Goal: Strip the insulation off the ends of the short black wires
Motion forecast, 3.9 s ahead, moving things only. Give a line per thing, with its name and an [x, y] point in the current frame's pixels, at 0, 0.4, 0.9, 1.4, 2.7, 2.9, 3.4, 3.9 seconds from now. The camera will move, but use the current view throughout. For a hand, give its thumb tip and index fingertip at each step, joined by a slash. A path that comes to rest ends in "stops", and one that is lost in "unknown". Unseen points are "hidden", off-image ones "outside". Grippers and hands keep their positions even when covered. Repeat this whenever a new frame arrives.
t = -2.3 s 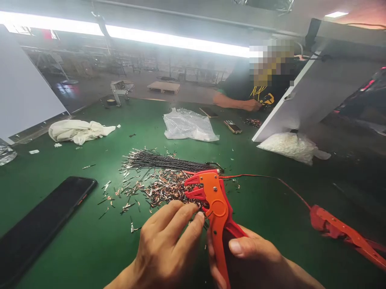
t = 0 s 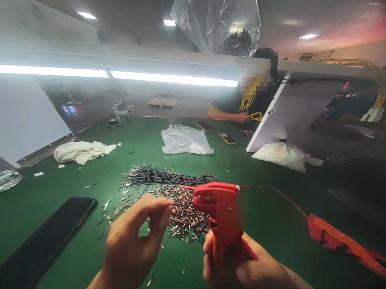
red wire stripper: [226, 223] [222, 229] [221, 230] [224, 229] [216, 228] [222, 220] [222, 231] [224, 240]
short black wire: [176, 203] [177, 208] [177, 207] [179, 209] [181, 209] [184, 210] [184, 216] hidden
left hand: [166, 208]/[170, 209] [167, 209]/[174, 215] [169, 209]/[176, 216] [169, 209]/[175, 218] [178, 212]/[180, 221] [183, 211]/[181, 219] [180, 218]/[183, 229] [175, 221]/[181, 237]
right hand: [242, 284]/[208, 250] [231, 280]/[210, 250] [236, 286]/[212, 267] [234, 279]/[219, 277] [240, 265]/[211, 270] [243, 257]/[217, 266] [239, 273]/[218, 278] [229, 284]/[214, 269]

